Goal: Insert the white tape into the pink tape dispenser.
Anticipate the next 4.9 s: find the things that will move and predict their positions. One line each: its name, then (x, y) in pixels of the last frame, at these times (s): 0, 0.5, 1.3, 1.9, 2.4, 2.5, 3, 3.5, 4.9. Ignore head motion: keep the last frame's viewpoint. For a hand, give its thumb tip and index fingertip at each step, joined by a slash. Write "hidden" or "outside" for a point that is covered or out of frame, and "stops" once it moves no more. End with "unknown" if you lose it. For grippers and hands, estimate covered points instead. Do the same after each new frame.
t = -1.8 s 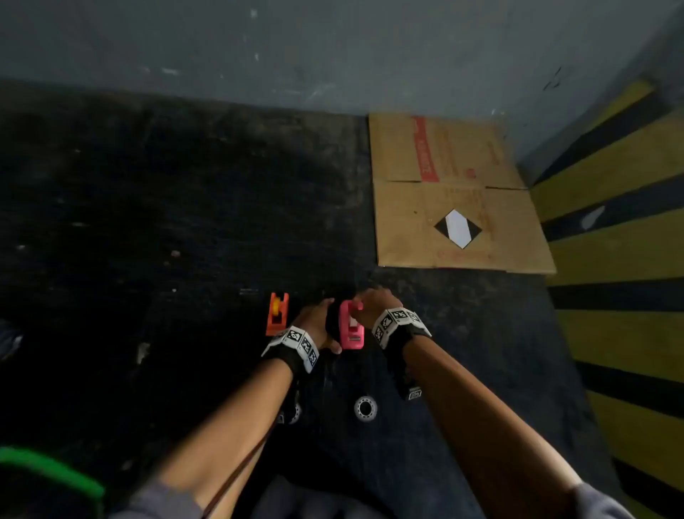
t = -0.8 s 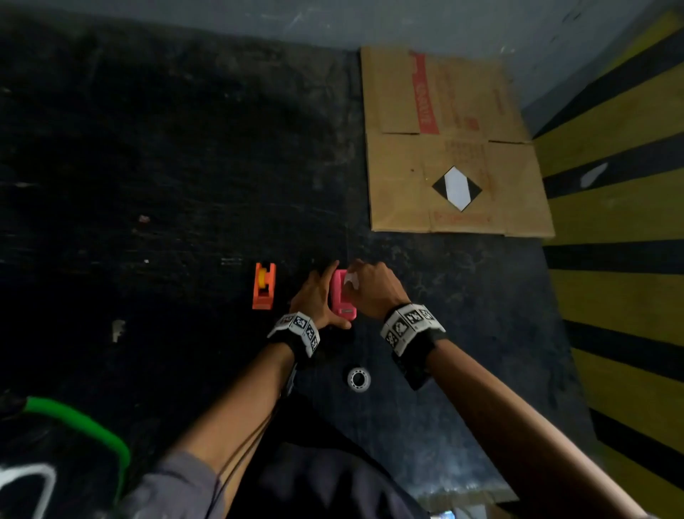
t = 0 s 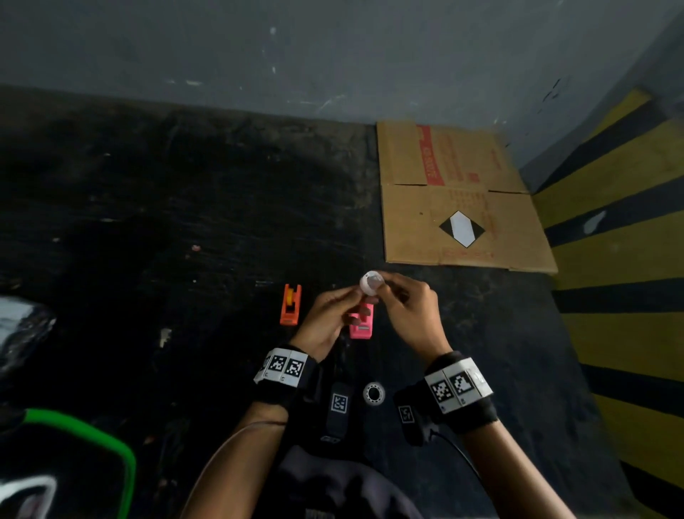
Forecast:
pink tape dispenser: (361, 322) (361, 322) (361, 322) (361, 322) (361, 322) (361, 322) (361, 322) (361, 322) (358, 309)
thin white tape roll: (372, 282) (367, 296) (398, 374) (395, 384) (393, 392) stops
white tape roll: (374, 394) (374, 394) (374, 394) (371, 392) (368, 340) (369, 339) (369, 335) (365, 336) (363, 308)
small clear tape spindle: (372, 282) (358, 299) (346, 316) (345, 325) (358, 338) (359, 337) (361, 335) (365, 336) hidden
left hand: (360, 293)/(372, 289) (356, 297)/(366, 296) (337, 312)/(341, 316) (338, 320)/(340, 328) (354, 331)/(357, 337) (355, 331)/(357, 337) (357, 328)/(358, 332) (360, 331)/(354, 330) (363, 334)/(353, 290)
right hand: (376, 279)/(371, 273) (376, 301)/(373, 300) (394, 375)/(401, 367) (363, 390)/(375, 382) (368, 350)/(374, 335) (368, 352)/(375, 334) (371, 348)/(377, 329) (372, 337)/(374, 327) (361, 309)/(364, 306)

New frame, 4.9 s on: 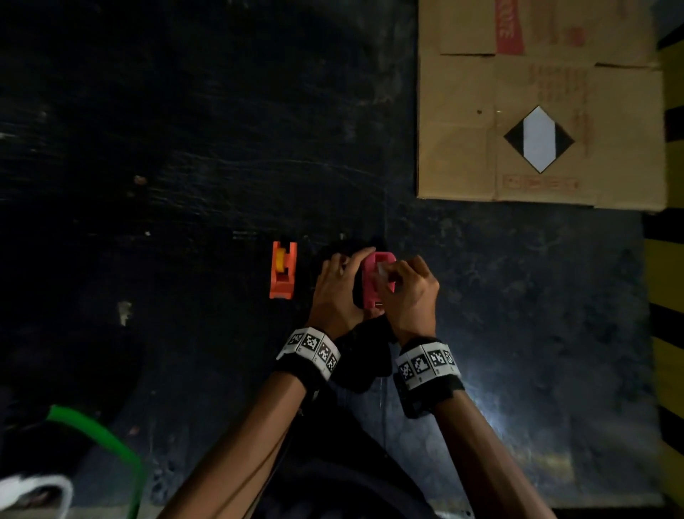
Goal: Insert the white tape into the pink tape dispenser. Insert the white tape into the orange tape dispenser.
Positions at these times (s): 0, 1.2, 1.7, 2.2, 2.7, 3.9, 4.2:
orange tape dispenser body: (283, 271) (283, 271) (283, 271) (283, 271) (283, 271) (284, 277) (326, 320)
orange dispenser side cover: (274, 269) (274, 269) (274, 269) (274, 269) (274, 269) (269, 275) (245, 324)
yellow tape roll: (280, 260) (280, 260) (280, 260) (280, 260) (280, 260) (281, 266) (318, 310)
left hand: (382, 312)/(369, 249) (386, 310)/(368, 250) (384, 313)/(367, 250) (382, 313)/(366, 251) (364, 316)/(364, 249) (279, 289)/(277, 247) (262, 336)/(255, 294)
right hand: (379, 278)/(383, 274) (384, 281)/(391, 275) (392, 275)/(388, 268) (386, 306)/(389, 302) (380, 324)/(376, 319) (294, 287)/(296, 247) (332, 334)/(333, 288)

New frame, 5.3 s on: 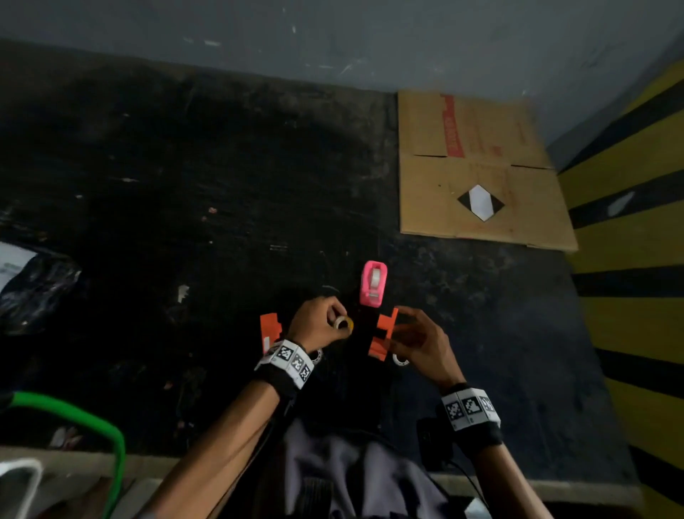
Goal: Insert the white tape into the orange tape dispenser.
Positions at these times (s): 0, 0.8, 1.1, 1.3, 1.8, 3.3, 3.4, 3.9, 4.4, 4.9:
orange tape dispenser body: (384, 333) (370, 350) (369, 343) (366, 337) (369, 342) (378, 337) (379, 337) (377, 335) (371, 337) (344, 289)
orange dispenser side cover: (269, 331) (269, 331) (269, 331) (269, 331) (269, 331) (357, 323) (364, 327) (371, 329) (361, 330) (332, 276)
white tape roll: (316, 355) (314, 353) (340, 328) (349, 322) (354, 325) (378, 318) (380, 318) (379, 317) (372, 319) (347, 278)
yellow tape roll: (343, 324) (345, 343) stops
left hand: (350, 333)/(344, 320) (313, 365)/(319, 348) (343, 345)/(341, 317) (352, 332)/(353, 311) (358, 331)/(350, 324) (357, 343)/(357, 293) (363, 345)/(364, 294) (369, 348)/(369, 295) (357, 350)/(357, 307) (338, 298)/(336, 262)
right hand: (382, 347)/(392, 312) (369, 363)/(378, 329) (371, 356)/(380, 318) (371, 348)/(379, 309) (370, 352)/(377, 310) (383, 348)/(389, 302) (384, 348)/(390, 301) (384, 347)/(390, 301) (378, 350)/(383, 312) (349, 299)/(353, 264)

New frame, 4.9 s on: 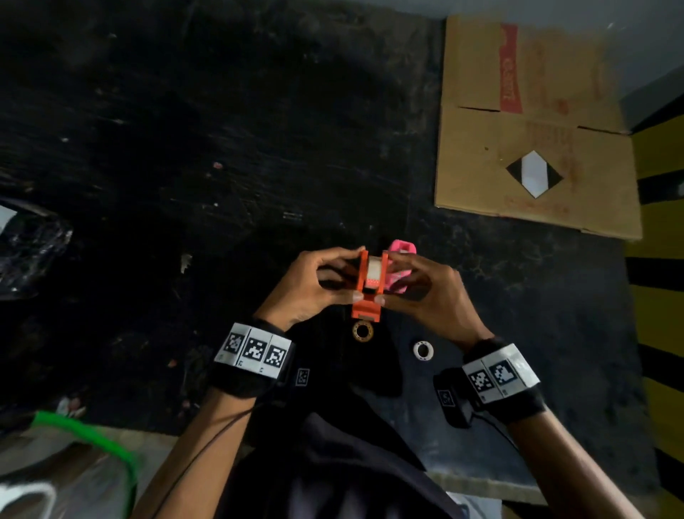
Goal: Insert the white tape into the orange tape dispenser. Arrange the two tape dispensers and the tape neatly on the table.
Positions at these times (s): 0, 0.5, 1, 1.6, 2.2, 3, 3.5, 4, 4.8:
pink tape dispenser: (402, 263) (402, 263) (402, 263) (402, 263) (402, 263) (394, 258) (395, 162) (398, 175) (398, 175)
orange tape dispenser body: (371, 287) (341, 253) (340, 256) (339, 256) (340, 254) (344, 244) (337, 161) (332, 169) (332, 169)
orange dispenser side cover: (360, 280) (332, 242) (333, 245) (333, 245) (332, 247) hidden hidden (326, 166) (326, 166)
thin white tape roll: (423, 350) (423, 350) (423, 350) (423, 350) (423, 350) (423, 350) (423, 350) (423, 350) (400, 312)
white tape roll: (402, 260) (402, 260) (402, 260) (402, 260) (402, 260) (400, 259) (400, 162) (402, 169) (402, 169)
white tape roll: (374, 271) (341, 241) (342, 242) (341, 240) (342, 244) (341, 242) (335, 157) stops
yellow tape roll: (363, 331) (363, 331) (363, 331) (363, 331) (363, 331) (363, 331) (363, 331) (363, 331) (345, 298)
left hand: (363, 299)/(362, 252) (336, 263)/(333, 230) (339, 260)/(332, 235) (339, 262)/(330, 251) (338, 261)/(328, 253) (350, 262)/(341, 227) (343, 179)/(333, 144) (360, 257)/(355, 229) (343, 310)/(351, 292)
right hand: (377, 301)/(384, 256) (343, 253)/(346, 239) (349, 236)/(347, 229) (343, 256)/(342, 256) (344, 284)/(339, 280) (378, 271)/(402, 243) (383, 182)/(402, 152) (404, 270)/(424, 241) (400, 315)/(399, 306)

